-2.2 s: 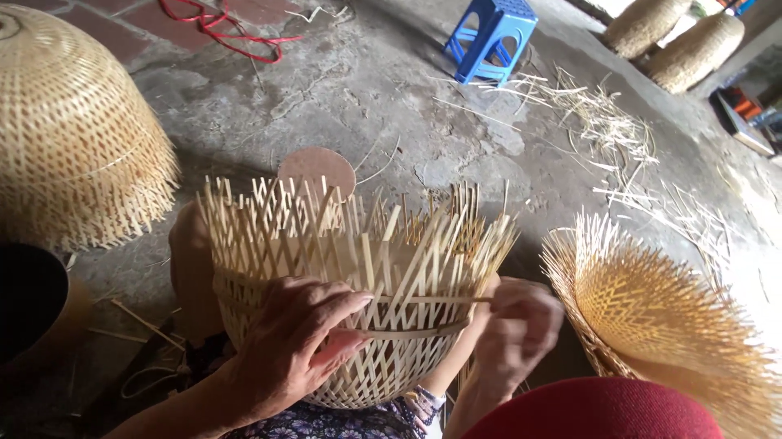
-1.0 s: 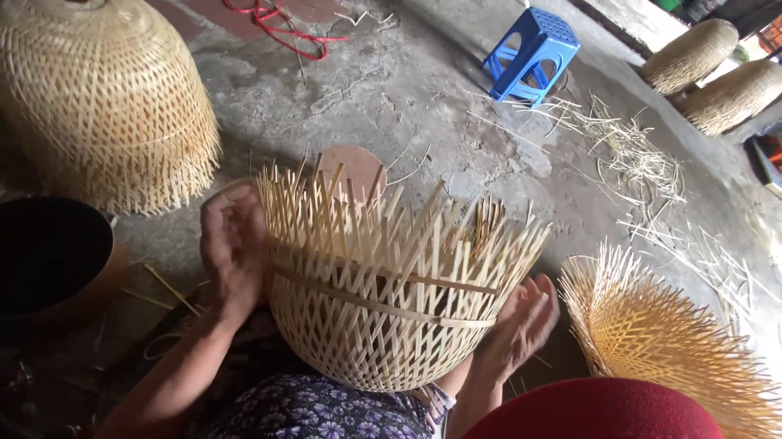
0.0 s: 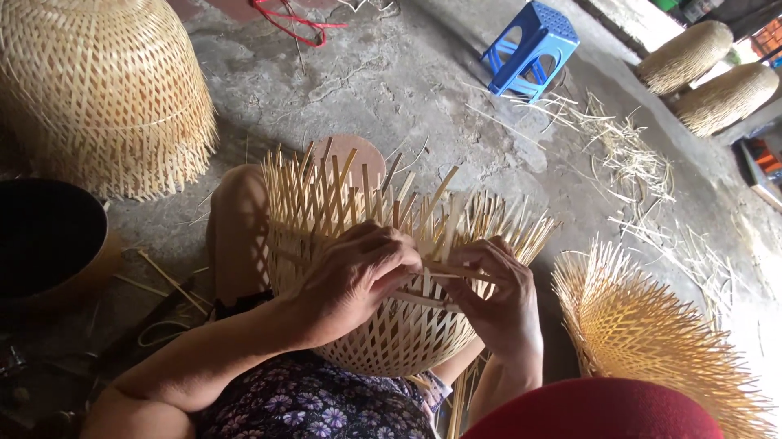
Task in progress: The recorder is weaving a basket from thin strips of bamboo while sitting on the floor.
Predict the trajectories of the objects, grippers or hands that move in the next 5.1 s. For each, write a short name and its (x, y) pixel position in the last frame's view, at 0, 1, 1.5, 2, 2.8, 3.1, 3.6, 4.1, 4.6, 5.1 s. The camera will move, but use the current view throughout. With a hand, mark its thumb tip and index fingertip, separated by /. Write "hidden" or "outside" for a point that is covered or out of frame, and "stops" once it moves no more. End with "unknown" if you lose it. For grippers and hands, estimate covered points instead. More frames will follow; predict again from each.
left hand: (412, 282)/(408, 272) (427, 279)/(435, 267) (422, 288)/(440, 247) (435, 289)/(443, 270) (431, 288)/(455, 223) (422, 277)/(457, 220) (429, 288)/(447, 225) (422, 296)/(425, 221) (412, 284)/(411, 267) (416, 277)/(407, 261)
right hand: (437, 276)/(443, 262) (471, 280)/(477, 275) (455, 296)/(460, 278) (463, 270)/(466, 250) (449, 275)/(460, 255) (456, 274)/(470, 255) (445, 259)/(444, 238) (435, 268)/(440, 251) (433, 258)/(435, 243) (417, 275)/(423, 252)

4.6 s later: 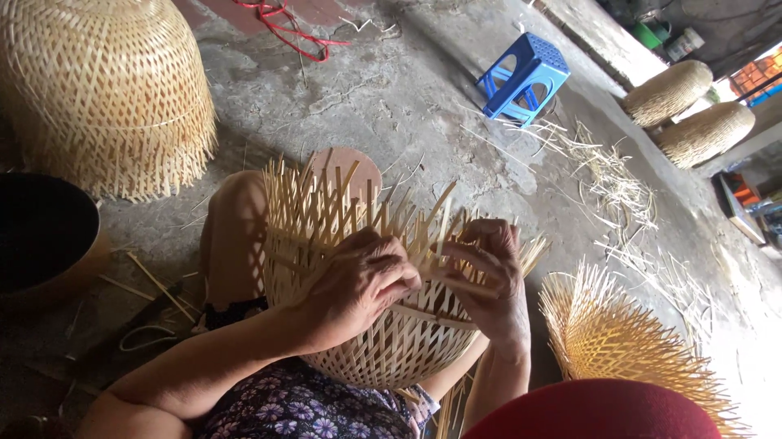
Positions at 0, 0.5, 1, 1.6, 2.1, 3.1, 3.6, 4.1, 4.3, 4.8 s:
left hand: (412, 292)/(413, 276) (417, 286)/(409, 269) (414, 283)/(414, 266) (413, 267)/(406, 250) (402, 286)/(406, 266) (428, 276)/(446, 267) (432, 287)/(438, 275) (443, 289)/(440, 275) (448, 293)/(451, 279) (442, 287)/(440, 264)
right hand: (433, 268)/(437, 253) (417, 283)/(424, 262) (428, 284)/(444, 288) (459, 282)/(471, 288) (461, 281)/(478, 296) (480, 295)/(482, 284) (444, 282)/(456, 258) (476, 302)/(485, 286) (462, 289)/(475, 260) (496, 290)/(507, 286)

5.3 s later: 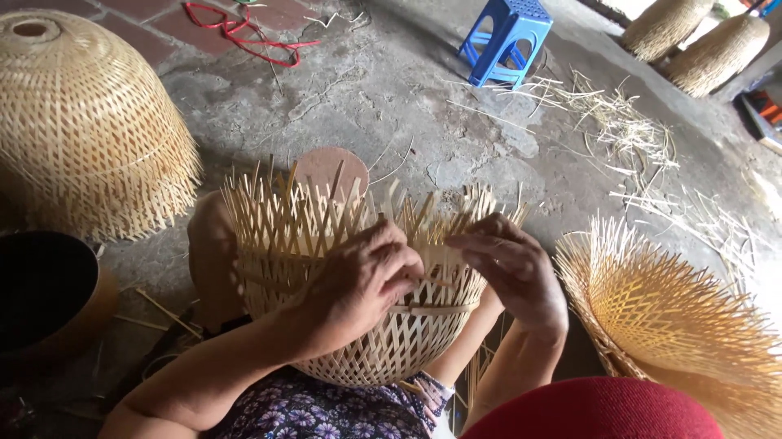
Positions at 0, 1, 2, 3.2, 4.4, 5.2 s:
left hand: (410, 279)/(409, 264) (414, 286)/(412, 268) (411, 268)/(418, 249) (398, 243)/(392, 224) (350, 269)/(348, 256) (376, 258)/(371, 232)
right hand: (452, 261)/(441, 248) (414, 268)/(421, 241) (453, 260)/(456, 255) (444, 263)/(461, 269) (453, 261)/(467, 271) (455, 261)/(464, 271)

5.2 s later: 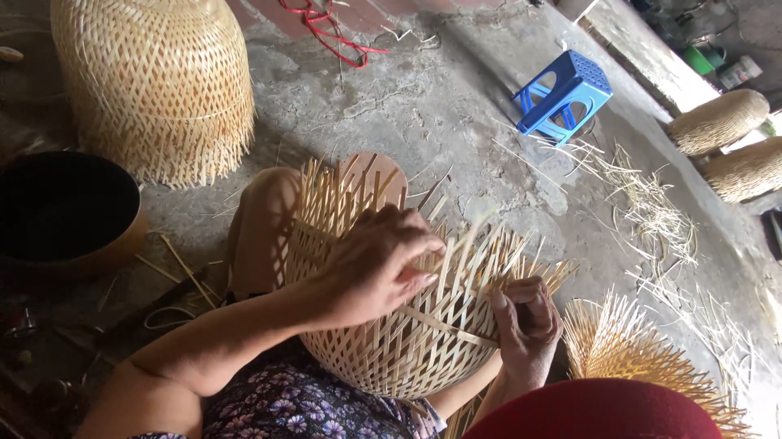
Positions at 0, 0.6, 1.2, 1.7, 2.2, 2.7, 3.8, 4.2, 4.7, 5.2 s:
partly woven bamboo basket: (411, 283) (420, 285) (420, 284) (424, 290) (418, 298) (434, 276) (434, 287) (434, 286) (435, 286) (426, 290)
left hand: (430, 271)/(434, 246) (434, 273)/(430, 259) (435, 278)/(435, 246) (343, 212)/(333, 189) (305, 206)/(310, 182) (376, 249)/(369, 237) (435, 304)/(441, 292) (433, 292)/(445, 276) (446, 301)/(453, 289) (447, 299)/(446, 282)
right hand: (496, 295)/(503, 306) (451, 279)/(452, 261) (454, 280)/(457, 278) (556, 318)/(574, 310) (555, 341)/(559, 312) (534, 324)/(542, 319) (460, 290)/(459, 284) (459, 307)/(468, 294) (462, 290)/(466, 277) (464, 302)/(477, 296)

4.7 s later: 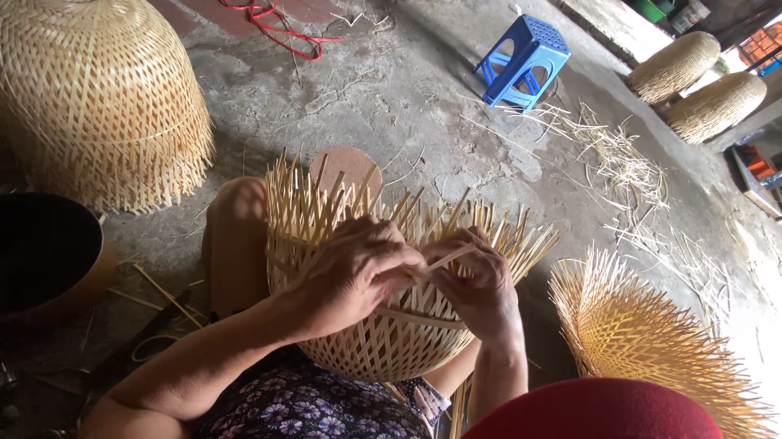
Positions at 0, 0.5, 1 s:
right hand: (423, 272)/(425, 259) (427, 284)/(438, 275) (426, 277)/(428, 248)

